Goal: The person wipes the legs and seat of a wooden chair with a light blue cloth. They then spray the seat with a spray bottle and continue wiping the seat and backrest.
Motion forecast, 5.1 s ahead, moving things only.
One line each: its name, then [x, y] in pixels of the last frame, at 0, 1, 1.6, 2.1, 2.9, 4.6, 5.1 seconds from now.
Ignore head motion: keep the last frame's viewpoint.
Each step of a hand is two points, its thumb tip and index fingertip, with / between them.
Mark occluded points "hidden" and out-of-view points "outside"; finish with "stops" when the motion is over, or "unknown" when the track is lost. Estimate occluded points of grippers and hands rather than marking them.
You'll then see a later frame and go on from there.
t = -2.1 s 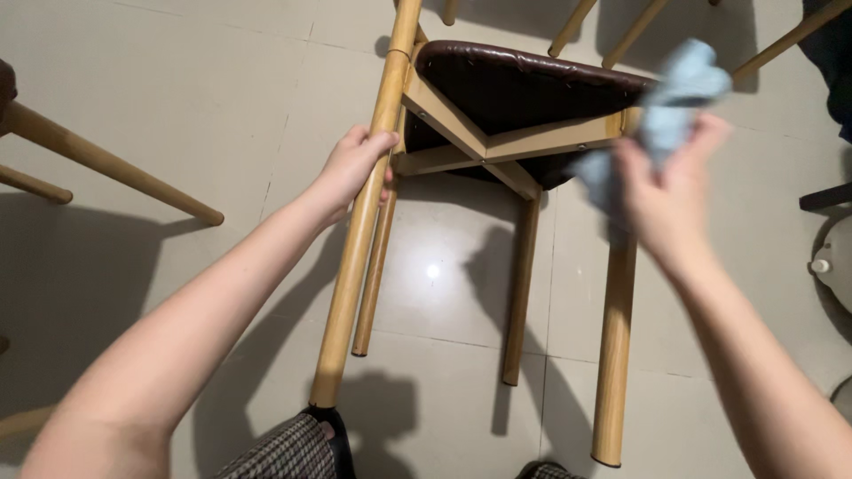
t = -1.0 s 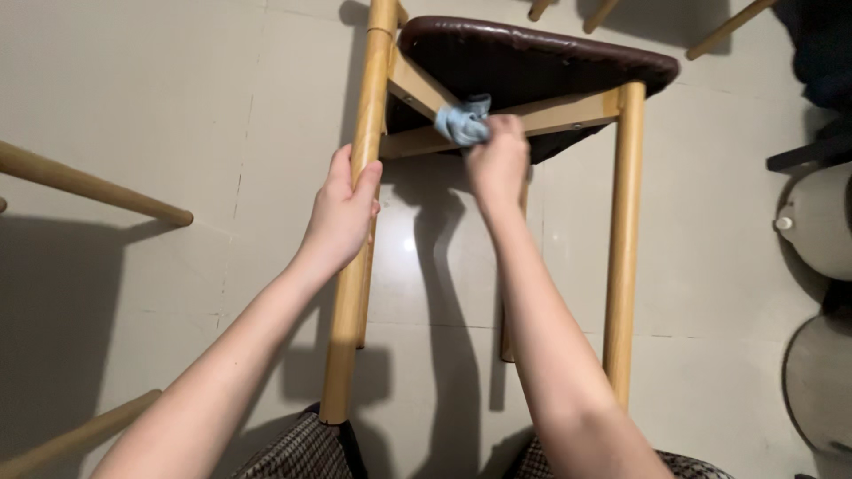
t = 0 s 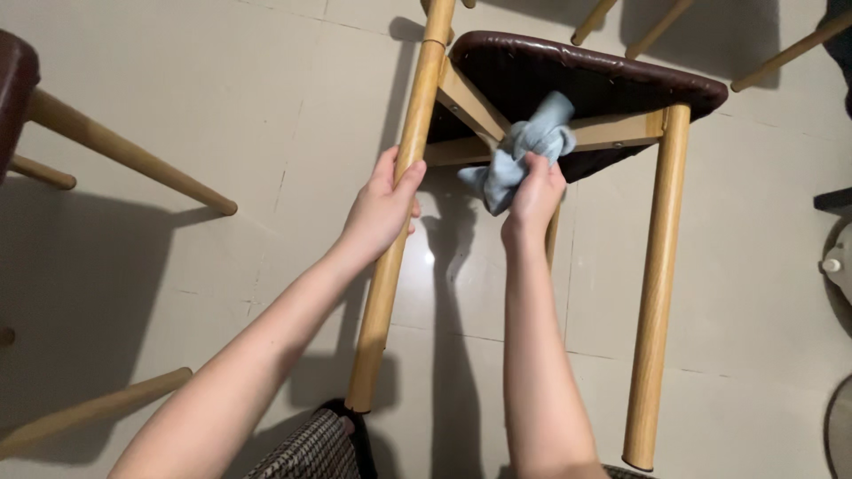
light blue cloth: [523, 149] [394, 105] [357, 187] [341, 248] [823, 134] [593, 410] [566, 397]
wooden chair with brown seat: [552, 117] [535, 121] [519, 105] [517, 105] [531, 100] hidden [535, 97]
left hand: [418, 168]/[407, 152] [389, 286]/[375, 267] [363, 99]/[318, 113] [421, 65]/[403, 68] [522, 66]/[512, 2] unknown
right hand: [527, 152]/[518, 141] [419, 66]/[390, 73] [360, 167]/[353, 165] [346, 236]/[349, 228] outside/[845, 76] [570, 410]/[562, 410] [571, 393]/[557, 394]

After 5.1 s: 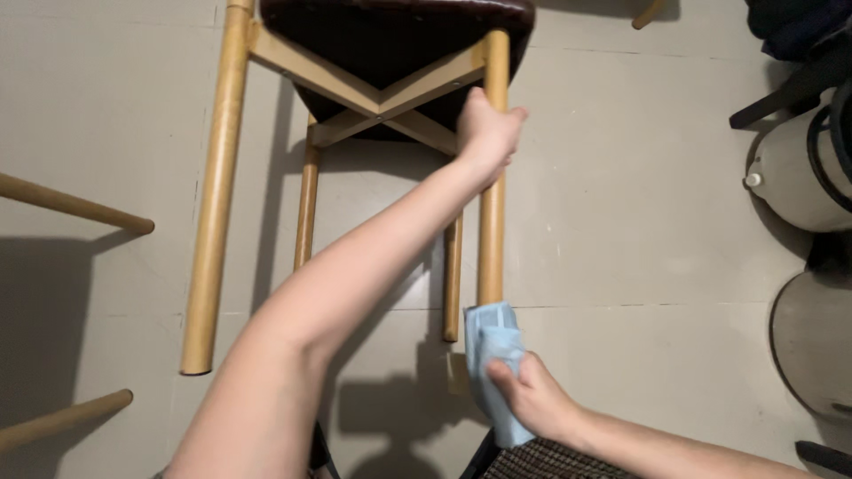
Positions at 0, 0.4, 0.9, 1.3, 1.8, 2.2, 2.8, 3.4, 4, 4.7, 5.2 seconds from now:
light blue cloth: [494, 362] [523, 219] [523, 178] [502, 125] [250, 47] [366, 106] [468, 78] [376, 97] [274, 112] [261, 138] [258, 325]
wooden chair with brown seat: [393, 87] [385, 81] [385, 102] [357, 100] [382, 81] [378, 71] [369, 84] [369, 82] [388, 55] hidden hidden
left hand: [525, 107]/[501, 103] [415, 54]/[405, 53] [274, 87]/[276, 85] [247, 114]/[251, 113] [265, 94]/[275, 95] [267, 93]/[259, 76] [262, 95]/[240, 63] [247, 88]/[254, 82] [241, 11]/outside unknown
right hand: [495, 358]/[488, 361] [502, 194]/[513, 204] [499, 165]/[510, 164] [489, 122]/[513, 99] [304, 88]/[271, 43] [398, 110]/[391, 98] [448, 93]/[443, 79] [396, 101]/[380, 81] [312, 71]/[267, 69] [261, 107]/[252, 116] [252, 308]/[256, 295]

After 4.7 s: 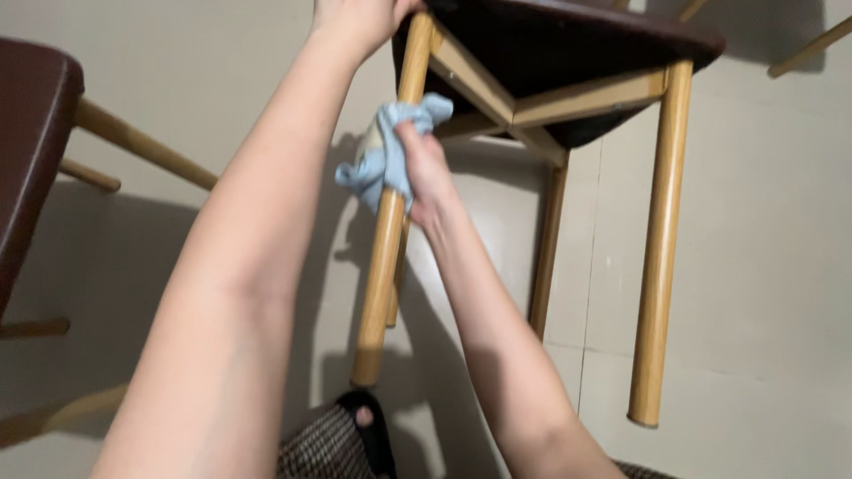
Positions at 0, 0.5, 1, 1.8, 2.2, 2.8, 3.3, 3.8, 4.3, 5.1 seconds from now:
light blue cloth: [389, 149] [358, 348] [580, 261] [638, 144] [603, 321] [610, 395] [654, 105] [742, 93] outside [791, 178]
wooden chair with brown seat: hidden hidden [522, 89] [495, 102] [502, 103] [512, 113] [512, 88] [530, 50] [552, 33] [529, 193]
right hand: [400, 119]/[384, 125] [357, 330]/[357, 314] [677, 259]/[631, 211] [640, 108]/[626, 114] [615, 294]/[602, 296] [612, 393]/[609, 402] [667, 43]/[637, 60] [805, 37]/[757, 43] outside/[841, 35] [826, 270]/[845, 157]

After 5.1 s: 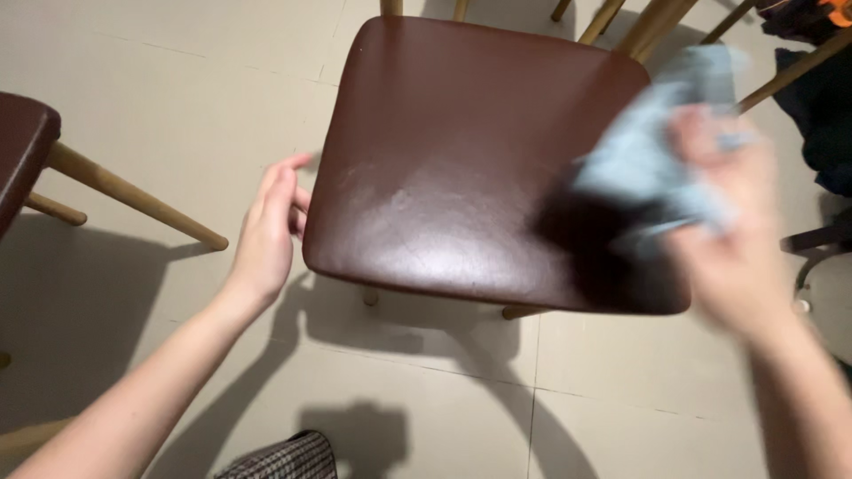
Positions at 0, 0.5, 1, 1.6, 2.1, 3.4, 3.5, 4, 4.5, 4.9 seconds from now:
light blue cloth: [659, 153] [407, 254] [561, 275] [381, 138] [554, 179] [629, 87] [611, 107] [563, 175] [416, 48] [436, 107]
wooden chair with brown seat: [486, 166] [497, 198] [478, 201] [480, 184] [471, 191] outside outside outside outside outside
left hand: [285, 175]/[309, 160] [354, 256]/[354, 237] [347, 271]/[354, 269] [368, 263]/[367, 290] [358, 266]/[364, 296] outside outside outside outside outside
right hand: [684, 218]/[686, 137] [380, 283]/[380, 241] [531, 282]/[539, 243] [362, 157]/[358, 135] [521, 171]/[555, 143] [633, 52]/[648, 48] [611, 78]/[623, 75] [558, 143]/[581, 148] [363, 65]/[397, 46] [392, 86]/[386, 85]

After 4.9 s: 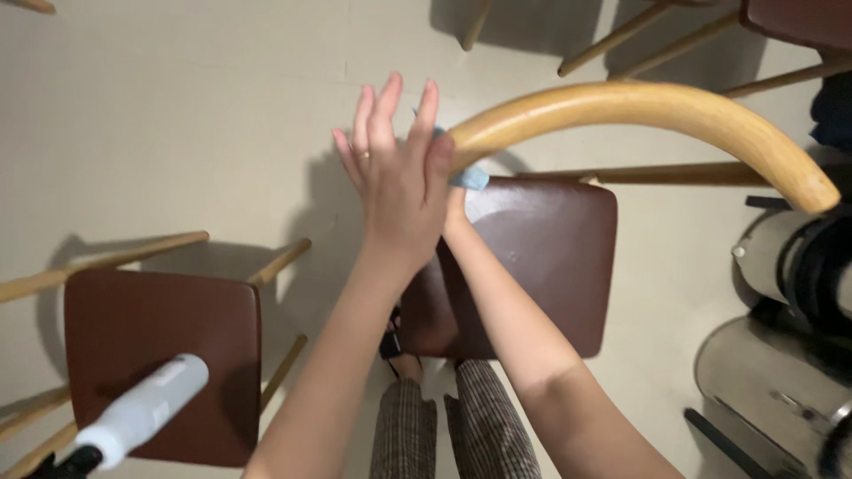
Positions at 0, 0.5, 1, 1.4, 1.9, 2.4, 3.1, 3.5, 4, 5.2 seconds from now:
light blue cloth: [466, 173] [439, 176] [692, 139] [660, 125] [518, 138] [440, 133] [523, 69] [593, 102] [675, 150] [558, 270]
wooden chair with brown seat: [509, 263] [519, 268] [516, 287] [522, 288] [535, 292] [519, 292] [513, 278] [508, 272] [507, 278] [463, 267]
left hand: [443, 140]/[431, 87] [432, 128]/[430, 104] [404, 104]/[420, 118] [380, 100]/[407, 109] [417, 116]/[390, 46] [325, 173]/[374, 163] [457, 165]/[419, 94] [440, 140]/[417, 107] [431, 150]/[410, 121] [374, 254]/[364, 247]
right hand: [423, 150]/[415, 140] [436, 163]/[442, 152] [745, 154]/[722, 108] [722, 117]/[689, 87] [514, 110]/[495, 97] [417, 155]/[389, 124] [493, 126]/[484, 58] [601, 130]/[628, 68] [661, 171]/[716, 153] [553, 257]/[551, 251]

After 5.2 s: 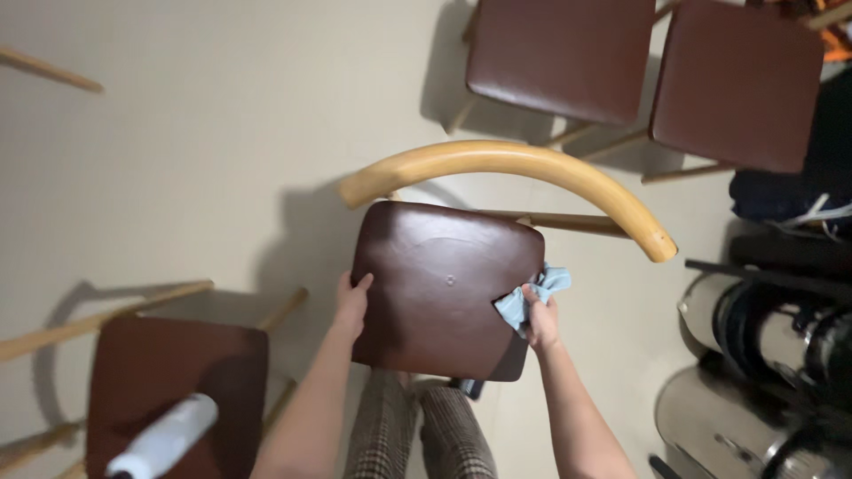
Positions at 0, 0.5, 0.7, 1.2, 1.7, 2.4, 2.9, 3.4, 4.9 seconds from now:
light blue cloth: [530, 297] [471, 217] [458, 195] [440, 190] [446, 185] [445, 185] [402, 193] [326, 217] [302, 253]
wooden chair with brown seat: [446, 289] [346, 217] [323, 190] [270, 168] [280, 173] [272, 191] [228, 242] stops
wooden chair with brown seat: [180, 397] [180, 397] [180, 397] [180, 397] [180, 397] [180, 397] [180, 397] [180, 397] [194, 372]
white spray bottle with black nozzle: [162, 439] [162, 439] [162, 439] [162, 439] [162, 439] [162, 439] [162, 439] [162, 439] [218, 395]
left hand: [369, 275]/[360, 269] [286, 203]/[280, 195] [274, 189]/[273, 185] [266, 179]/[264, 178] [276, 183]/[269, 182] [280, 183]/[267, 181] [265, 208]/[263, 199] [201, 257]/[201, 245] [197, 386]/[194, 389]
right hand: [525, 285]/[524, 280] [464, 212]/[467, 201] [450, 194]/[452, 186] [433, 190]/[438, 182] [440, 187]/[452, 171] [451, 192]/[460, 168] [404, 195]/[406, 178] [328, 217]/[326, 197] [300, 257]/[297, 245]

